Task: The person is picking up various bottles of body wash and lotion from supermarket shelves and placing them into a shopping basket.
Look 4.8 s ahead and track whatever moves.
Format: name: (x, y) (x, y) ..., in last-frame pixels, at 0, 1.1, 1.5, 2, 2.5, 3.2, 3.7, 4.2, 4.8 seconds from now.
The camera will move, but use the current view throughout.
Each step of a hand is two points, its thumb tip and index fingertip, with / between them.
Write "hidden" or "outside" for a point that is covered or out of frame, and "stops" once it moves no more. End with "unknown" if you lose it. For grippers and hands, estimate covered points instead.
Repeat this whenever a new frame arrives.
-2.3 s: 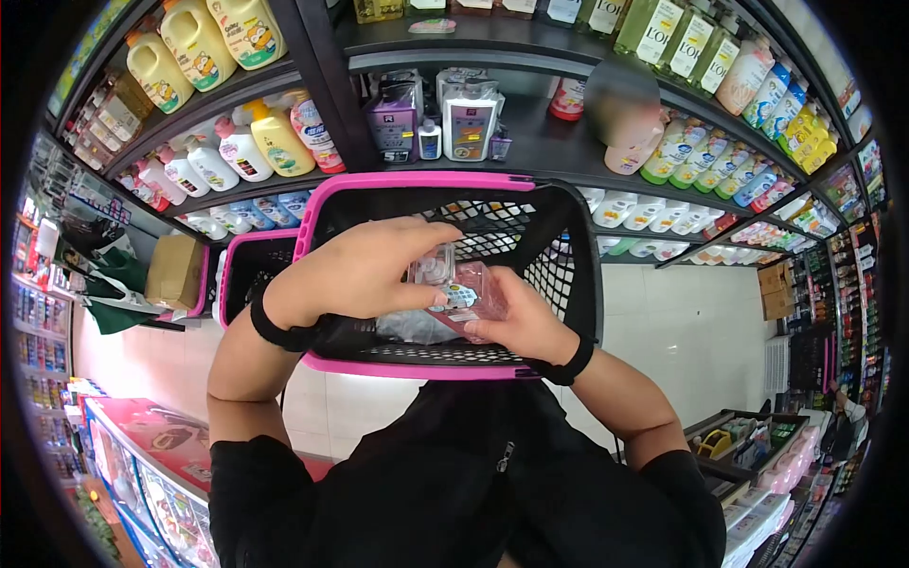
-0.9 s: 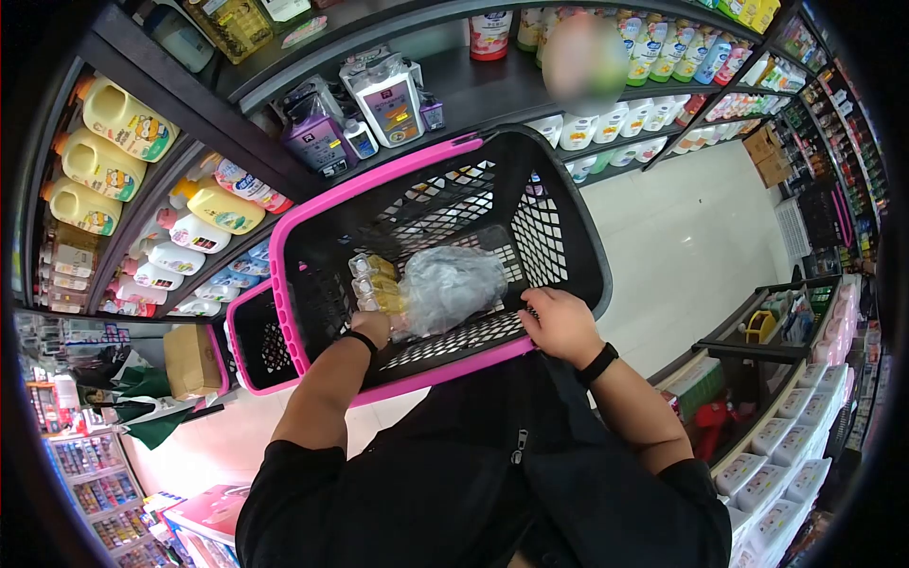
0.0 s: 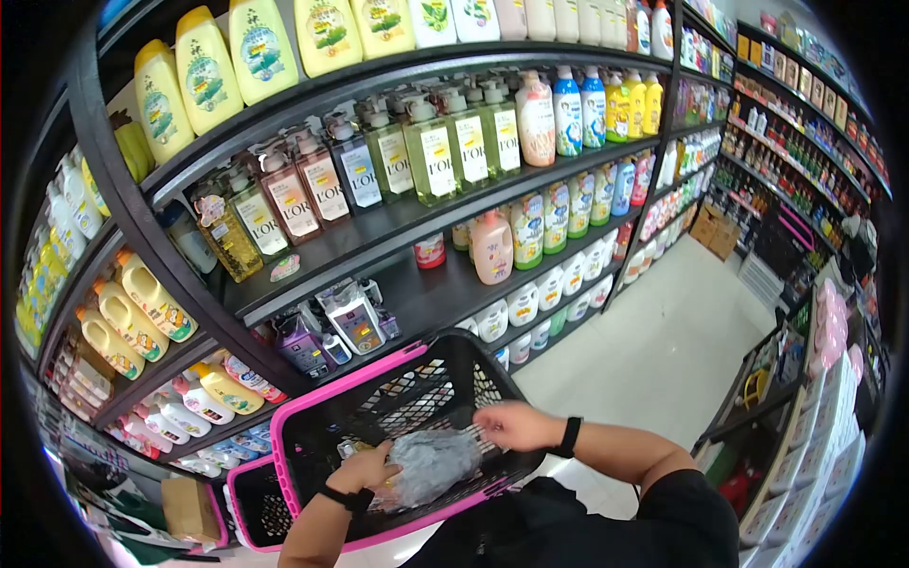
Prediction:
green L'OR pump bottle: (430, 153) (424, 157) (419, 160) (371, 351) (378, 461) (392, 500) (392, 507) (384, 510) (381, 510)
left hand: (401, 470)/(390, 446) (437, 502)/(428, 499) (441, 500)/(429, 499) (399, 447)/(336, 414) (394, 486)/(361, 455) (323, 521)/(305, 513) stops
right hand: (484, 438)/(479, 424) (405, 117)/(429, 111) (390, 128)/(410, 118) (349, 315)/(341, 290) (386, 477)/(354, 449) (401, 505)/(386, 495) (400, 514)/(387, 497) (392, 515)/(394, 505) (405, 304)/(405, 294)

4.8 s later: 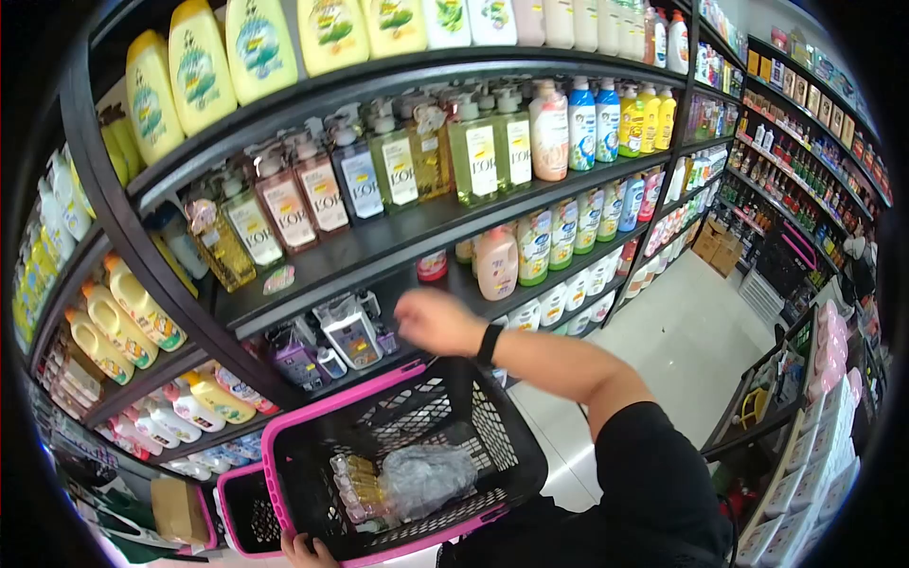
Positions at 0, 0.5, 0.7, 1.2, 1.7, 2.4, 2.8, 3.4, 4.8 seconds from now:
green L'OR pump bottle: (474, 153) (466, 155) (466, 151) (469, 156) (400, 395) (422, 461) (403, 471) (390, 461) (378, 463)
left hand: (314, 538)/(302, 533) (314, 543)/(303, 538) (310, 547)/(303, 542) (316, 546)/(300, 541) (420, 452)/(351, 418) (355, 495)/(330, 452) (341, 487)/(334, 476) (374, 459)/(370, 449) (381, 454)/(368, 444)
right hand: (406, 327)/(406, 316) (472, 171)/(513, 153) (462, 181)/(504, 157) (465, 197)/(494, 181) (408, 464)/(403, 411) (419, 505)/(412, 468) (407, 508)/(403, 475) (464, 507)/(462, 485) (479, 482)/(473, 460)

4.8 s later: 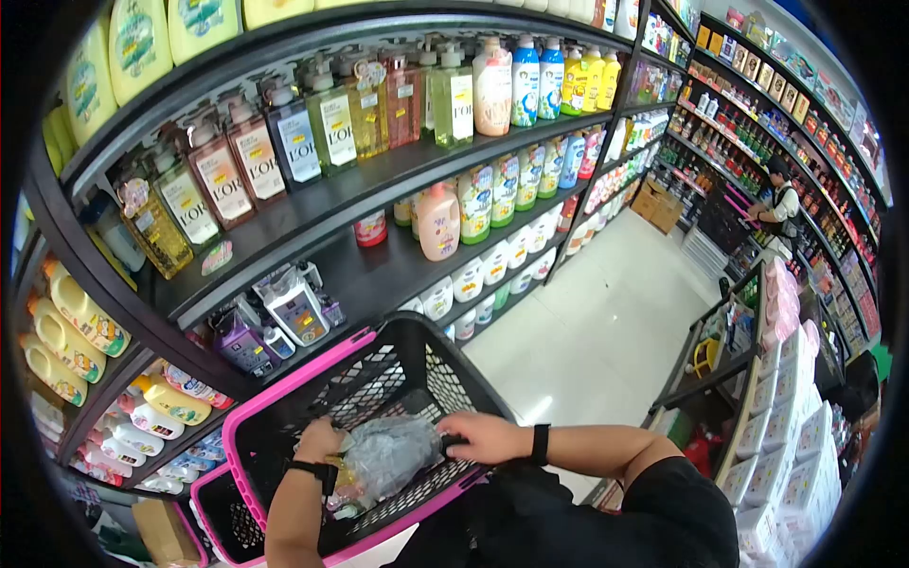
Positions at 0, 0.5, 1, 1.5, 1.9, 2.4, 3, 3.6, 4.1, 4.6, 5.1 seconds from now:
green L'OR pump bottle: (453, 104) (453, 104) (452, 97) (481, 215) (449, 377) (405, 450) (350, 473) (338, 454) (338, 450) (351, 444) (371, 436)
left hand: (344, 433)/(329, 425) (465, 467)/(441, 459) (451, 467)/(435, 467) (458, 392)/(431, 377) (467, 382)/(426, 368) (400, 476)/(354, 430) (342, 462)/(331, 446) (337, 453)/(337, 447) (333, 456)/(333, 454) (368, 444)/(354, 429) (522, 393)/(508, 372)
right hand: (452, 449)/(441, 426) (465, 129)/(493, 107) (439, 120)/(464, 110) (493, 251)/(477, 217) (486, 411)/(455, 368) (439, 458)/(413, 419) (387, 472)/(370, 443) (445, 464)/(439, 451) (448, 461)/(443, 452) (459, 474)/(451, 465) (530, 175)/(529, 163)

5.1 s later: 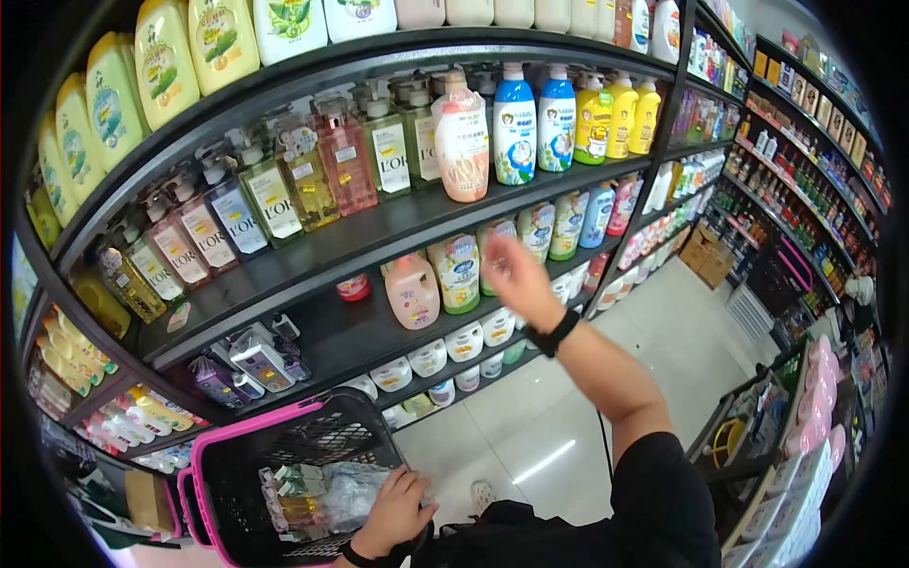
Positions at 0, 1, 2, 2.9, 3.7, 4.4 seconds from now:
white and peach pump bottle: (460, 142) (455, 143) (380, 451) (268, 518) (295, 503) (298, 505)
left hand: (435, 507)/(427, 483) (433, 521)/(412, 515) (390, 459)/(345, 427) (236, 528)/(225, 498) (292, 508)/(288, 497) (298, 507)/(299, 500)
right hand: (485, 268)/(487, 250) (451, 159)/(460, 140) (408, 484)/(385, 437) (310, 544)/(291, 492) (361, 554)/(359, 534) (361, 543)/(360, 530)

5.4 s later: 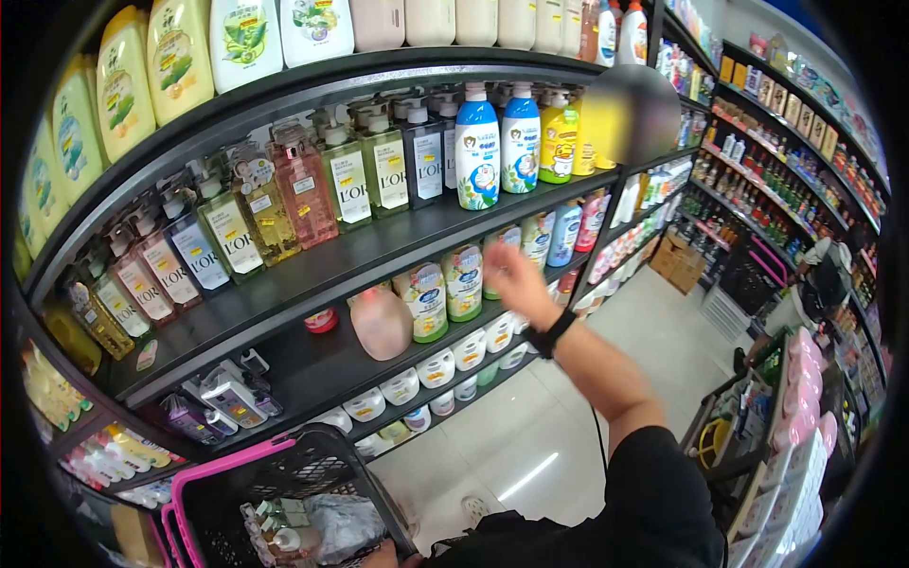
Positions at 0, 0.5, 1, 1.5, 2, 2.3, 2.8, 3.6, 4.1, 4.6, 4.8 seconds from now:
blue and white pump bottle: (477, 151) (475, 151) (471, 154) (436, 375) (346, 524) (280, 566) (266, 565) (301, 557) (306, 554) stops
left hand: (415, 558)/(401, 551) (418, 552)/(405, 550) (413, 550)/(393, 539) (399, 479)/(364, 446) (365, 549)/(321, 508) outside/(230, 559) outside/(229, 560) (298, 564)/(291, 552) (303, 562)/(296, 557) (330, 556)/(321, 533) outside/(390, 553)
right hand: (483, 275)/(484, 255) (472, 178)/(494, 155) (465, 177)/(480, 163) (458, 417)/(444, 373) (378, 561)/(340, 510) outside/(296, 535) outside/(275, 543) outside/(357, 564) outside (388, 535)/(386, 528) (458, 390)/(456, 382)

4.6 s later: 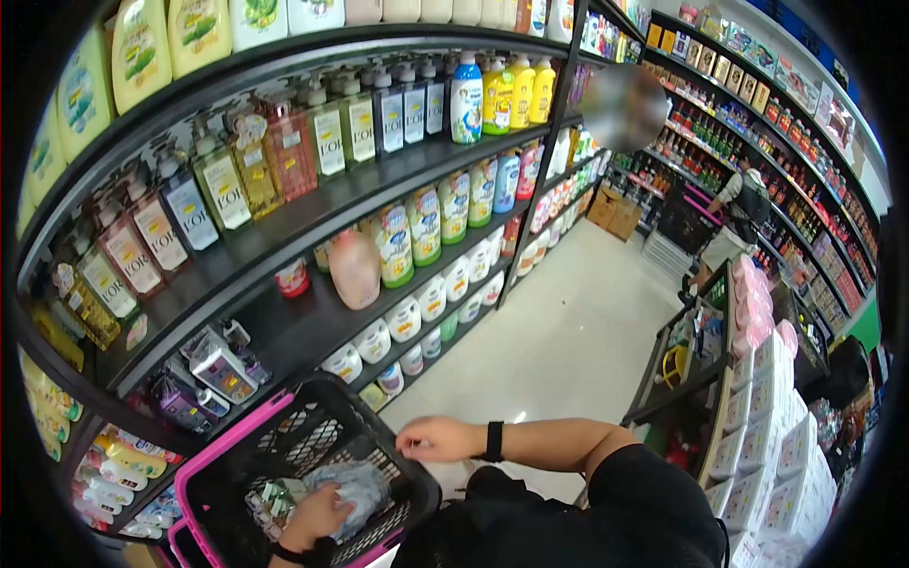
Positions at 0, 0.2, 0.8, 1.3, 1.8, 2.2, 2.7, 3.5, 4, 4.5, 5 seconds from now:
blue and white pump bottle: (466, 101) (466, 101) (465, 99) (460, 102) (460, 102) (459, 103) (472, 198) (357, 443) (294, 510) (287, 488) (298, 476)
left hand: (353, 508)/(337, 489) (426, 499)/(410, 486) (446, 464)/(419, 478) (447, 463)/(423, 479) (445, 463)/(422, 477) (443, 464)/(420, 478) (416, 400)/(397, 395) (317, 431)/(289, 403) (278, 514)/(258, 498) (290, 488)/(277, 480) (294, 481)/(288, 467)
right hand: (409, 454)/(405, 450) (443, 301)/(440, 296) (461, 122)/(482, 108) (457, 124)/(476, 113) (462, 114)/(466, 110) (456, 118)/(460, 110) (498, 205)/(463, 204) (402, 457)/(357, 429) (341, 515)/(307, 481) (397, 509)/(377, 494) (396, 503)/(384, 495)

